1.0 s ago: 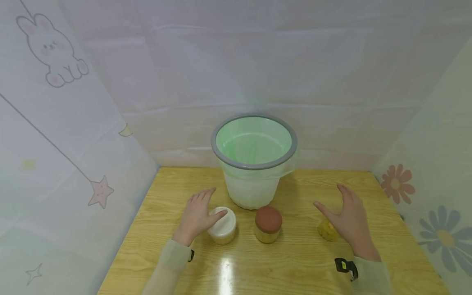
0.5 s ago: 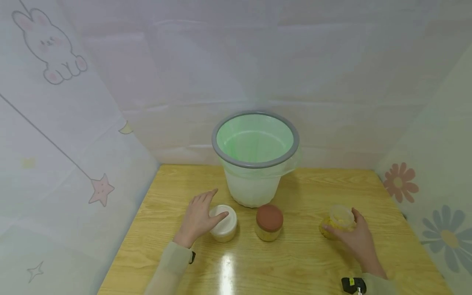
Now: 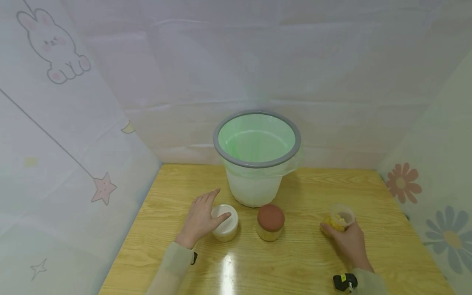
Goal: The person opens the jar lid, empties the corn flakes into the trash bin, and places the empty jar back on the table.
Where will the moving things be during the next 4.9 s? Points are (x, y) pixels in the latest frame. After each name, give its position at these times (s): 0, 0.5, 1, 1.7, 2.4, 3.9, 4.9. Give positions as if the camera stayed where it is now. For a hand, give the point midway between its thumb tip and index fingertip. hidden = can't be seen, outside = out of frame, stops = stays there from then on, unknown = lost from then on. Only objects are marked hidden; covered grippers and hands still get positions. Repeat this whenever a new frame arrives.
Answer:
clear plastic jar of corn flakes: (335, 225) (331, 217) (327, 205) (307, 203) (278, 212) (262, 218) (261, 214)
clear plastic jar lid: (341, 216) (338, 208) (332, 197) (308, 193) (279, 203) (261, 210) (261, 207)
left hand: (229, 202) (230, 200) (233, 199) (246, 198) (271, 205) (280, 213) (277, 204)
right hand: (336, 219) (336, 213) (330, 204) (305, 202) (279, 213) (259, 220) (261, 211)

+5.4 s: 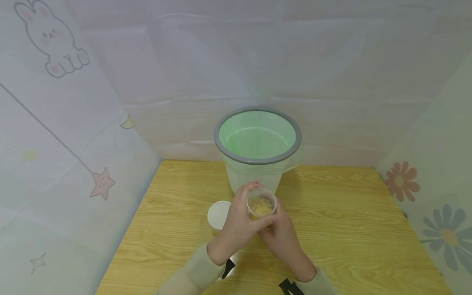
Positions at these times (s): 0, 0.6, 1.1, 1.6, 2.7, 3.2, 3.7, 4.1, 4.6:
clear plastic jar of corn flakes: (262, 210) (271, 205) (268, 209) (263, 212) (271, 209) (262, 215) (269, 211) (271, 211) (262, 214)
clear plastic jar lid: (262, 202) (273, 195) (269, 200) (264, 204) (273, 200) (261, 207) (268, 202) (271, 201) (261, 207)

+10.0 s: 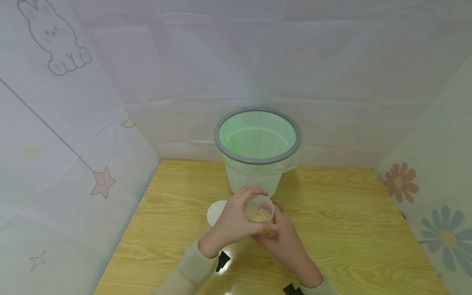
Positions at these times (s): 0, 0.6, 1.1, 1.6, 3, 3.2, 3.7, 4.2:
clear plastic jar of corn flakes: (261, 216) (263, 219) (270, 211) (282, 202) (323, 151) (320, 145) (318, 138) (310, 134)
clear plastic jar lid: (259, 209) (253, 202) (247, 197) (243, 198) (233, 201) stops
left hand: (278, 212) (271, 200) (262, 195) (258, 198) (246, 201) stops
right hand: (261, 218) (261, 218) (267, 214) (280, 204) (323, 153) (323, 146) (321, 136) (313, 132)

